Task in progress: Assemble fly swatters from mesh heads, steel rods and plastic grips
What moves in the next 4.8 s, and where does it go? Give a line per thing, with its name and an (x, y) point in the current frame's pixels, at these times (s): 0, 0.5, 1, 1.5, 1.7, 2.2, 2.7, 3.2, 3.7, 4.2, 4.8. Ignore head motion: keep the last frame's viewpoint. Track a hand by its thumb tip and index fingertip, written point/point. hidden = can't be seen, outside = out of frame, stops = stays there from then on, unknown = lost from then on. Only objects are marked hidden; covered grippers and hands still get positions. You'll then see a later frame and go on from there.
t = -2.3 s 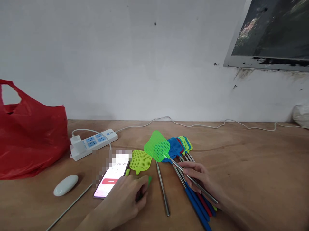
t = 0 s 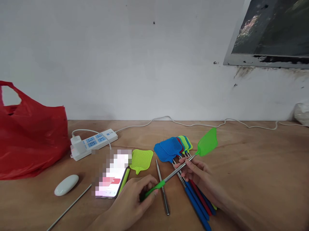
green mesh swatter head on steel rod: (208, 142) (206, 147) (206, 149) (206, 143) (205, 141) (170, 140) (168, 142) (172, 147) stops
green plastic grip: (154, 189) (154, 189) (157, 189) (162, 186) (169, 184) (215, 212) (215, 208) (212, 211) (208, 212) (211, 217) (215, 225)
steel rod: (163, 187) (163, 187) (163, 187) (163, 187) (163, 187) (163, 187) (163, 187) (163, 187) (163, 187) (163, 187) (170, 184)
left hand: (158, 190)/(157, 195) (159, 189)/(154, 197) (160, 192)/(151, 203) (160, 194)/(150, 205) (162, 194)/(155, 204) (158, 190)/(155, 200) (157, 190)/(153, 201) (153, 186)/(151, 197) (147, 178)/(147, 186) (145, 181)/(146, 167) (143, 178)/(146, 177)
right hand: (186, 160)/(179, 164) (181, 167)/(175, 169) (179, 170)/(174, 171) (183, 165)/(178, 168) (185, 162)/(180, 169) (181, 165)/(177, 163) (182, 164)/(182, 170) (183, 165)/(181, 162) (183, 168)/(181, 168) (175, 196)/(160, 191) (174, 193)/(168, 190)

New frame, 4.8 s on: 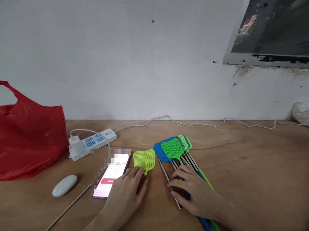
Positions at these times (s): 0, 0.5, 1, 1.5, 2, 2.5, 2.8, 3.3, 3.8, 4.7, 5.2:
steel rod: (169, 184) (169, 184) (169, 184) (169, 183) (173, 182) (185, 170) (181, 169) (180, 170) (175, 168) (189, 166) (196, 170)
lime plastic grip: hidden hidden hidden hidden (141, 182) (150, 191) (152, 192) (149, 191) (148, 188) (177, 204) (179, 192)
left hand: (142, 178)/(146, 177) (148, 186)/(150, 172) (146, 182)/(149, 171) (138, 181)/(145, 174) (137, 186)/(143, 182) (153, 192)/(155, 195) (158, 192)/(159, 197) (158, 189)/(158, 196) (158, 185)/(158, 192) (149, 180)/(152, 171) (148, 181)/(151, 173)
right hand: (173, 193)/(167, 190) (174, 191)/(167, 190) (174, 191)/(166, 189) (173, 193)/(174, 195) (180, 191)/(172, 185) (180, 166)/(178, 162) (185, 158)/(179, 165) (184, 162)/(176, 167) (187, 159)/(184, 165) (191, 155)/(188, 163) (187, 178)/(181, 184)

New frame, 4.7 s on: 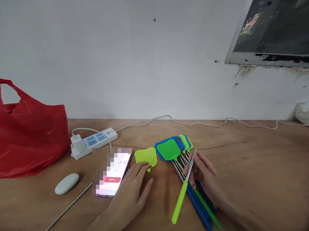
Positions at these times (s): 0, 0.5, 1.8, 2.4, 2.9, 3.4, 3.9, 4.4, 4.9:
lime mesh swatter head: (146, 157) (148, 162) (152, 175) (149, 174) (151, 176) (150, 175) (153, 170) (153, 168) (165, 150)
steel rod: (191, 166) (197, 169) (177, 203) (176, 196) (181, 194) (180, 195) (182, 194) (182, 194) (180, 175)
lime plastic grip: (180, 202) (180, 191) (230, 228) (225, 225) (228, 223) (220, 225) (222, 228) (220, 227) (202, 215)
left hand: (150, 179)/(153, 170) (149, 179)/(152, 172) (149, 180)/(149, 167) (145, 176)/(144, 167) (146, 178)/(146, 168) (146, 170)/(147, 167) (145, 163)/(146, 157) (146, 166)/(148, 156) (150, 175)/(153, 165)
right hand: (193, 155)/(190, 163) (189, 177)/(182, 184) (184, 217)/(174, 217) (183, 206)/(173, 201) (185, 203)/(179, 204) (183, 203)/(177, 199) (183, 202)/(175, 193) (182, 201)/(174, 194) (181, 179)/(174, 174)

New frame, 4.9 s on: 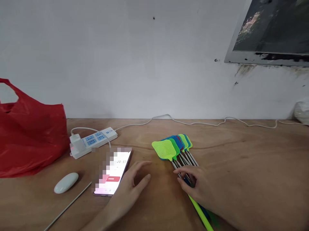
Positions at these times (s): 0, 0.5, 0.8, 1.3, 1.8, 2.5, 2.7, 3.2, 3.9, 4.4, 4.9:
green mesh swatter head on steel rod: (173, 146) (173, 146) (173, 146) (176, 146) (174, 142) (176, 140) (177, 139) (175, 138) (166, 141) stops
green plastic grip: hidden hidden hidden hidden (202, 207) (195, 198) (195, 196) (190, 190) (188, 184) stops
lime mesh swatter head: (164, 150) (159, 152) (161, 150) (163, 148) (162, 143) (164, 143) (166, 140) (163, 138) (148, 143) stops
steel rod: (179, 175) (172, 179) (174, 174) (174, 171) (173, 167) (174, 167) (175, 164) (172, 157) (162, 162) stops
lime plastic grip: (201, 213) (188, 212) (196, 214) (194, 211) (189, 200) (187, 197) (186, 193) (181, 183) (178, 185) stops
lime mesh swatter head: hidden hidden hidden hidden hidden hidden hidden hidden (185, 139) (186, 139) (183, 124)
steel rod with lime grip: hidden hidden hidden hidden hidden hidden hidden hidden (201, 172) (203, 172) (206, 165)
pile of colorful fly swatters: (187, 173) (187, 173) (187, 173) (188, 172) (186, 169) (185, 170) (185, 169) (184, 166) stops
left hand: (149, 174)/(152, 165) (149, 181)/(155, 173) (150, 184)/(156, 172) (150, 185)/(156, 171) (153, 183)/(160, 169) (154, 183)/(159, 169) stops
right hand: (180, 178)/(173, 173) (177, 180)/(170, 174) (178, 176)/(172, 170) (177, 173)/(173, 159) (175, 168)/(173, 156) (179, 171)/(175, 156) (179, 168)/(176, 152) (176, 162)/(174, 151) (191, 158)/(189, 152) (194, 159)/(191, 154) (192, 142)/(187, 145)

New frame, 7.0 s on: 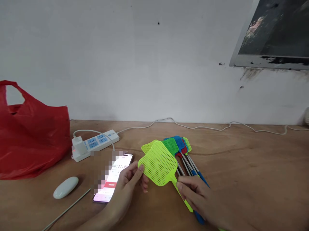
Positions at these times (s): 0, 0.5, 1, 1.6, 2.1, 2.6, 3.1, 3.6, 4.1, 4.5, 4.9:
lime mesh swatter head: (158, 164) (158, 164) (158, 164) (153, 174) (150, 167) (147, 176) (147, 174) (144, 169) (143, 165) stops
steel rod with lime grip: (205, 210) (203, 211) (201, 209) (196, 209) (199, 208) (204, 204) (206, 205) (206, 203) (207, 202) (208, 199) (182, 192)
left hand: (147, 165)/(147, 175) (147, 163)/(146, 175) (148, 164)/(148, 174) (153, 167)/(151, 176) (144, 159)/(146, 165) (144, 165)/(146, 156) (152, 191)/(163, 179) (145, 187)/(159, 175) (152, 188)/(155, 180) (150, 184)/(153, 174) (153, 182)/(156, 181)
right hand: (174, 183)/(187, 198) (174, 184)/(188, 198) (175, 181)/(181, 200) (171, 193)/(185, 205) (176, 186)/(183, 204) (180, 174)/(183, 191) (181, 171)/(183, 186) (183, 168)/(184, 184) (184, 166)/(185, 182) (187, 162)/(187, 179) (190, 160)/(187, 170)

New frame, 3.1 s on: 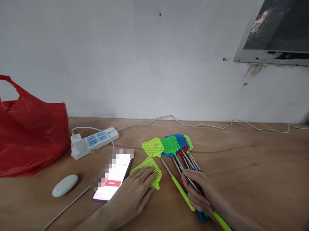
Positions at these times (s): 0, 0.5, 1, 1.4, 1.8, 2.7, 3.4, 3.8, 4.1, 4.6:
lime mesh swatter head: (147, 172) (144, 167) (143, 163) stops
steel rod with lime grip: (209, 205) (209, 203) (209, 201) (210, 199) (183, 192) (170, 192) (165, 198) (165, 198) (166, 196) (167, 193)
left hand: (152, 189)/(163, 177) (145, 185)/(160, 174) (153, 186)/(155, 178) (151, 182)/(153, 172) (153, 181)/(156, 179) (166, 204)/(160, 206) (167, 206)/(156, 217) (168, 199)/(159, 219) (167, 195)/(161, 219) (164, 199)/(158, 210)
right hand: (183, 170)/(184, 185) (184, 167)/(186, 183) (186, 165)/(187, 181) (188, 161)/(189, 178) (192, 159)/(189, 169) (184, 171)/(180, 176) (179, 182)/(172, 187) (181, 181)/(175, 186) (183, 180)/(177, 185) (183, 178)/(179, 180)

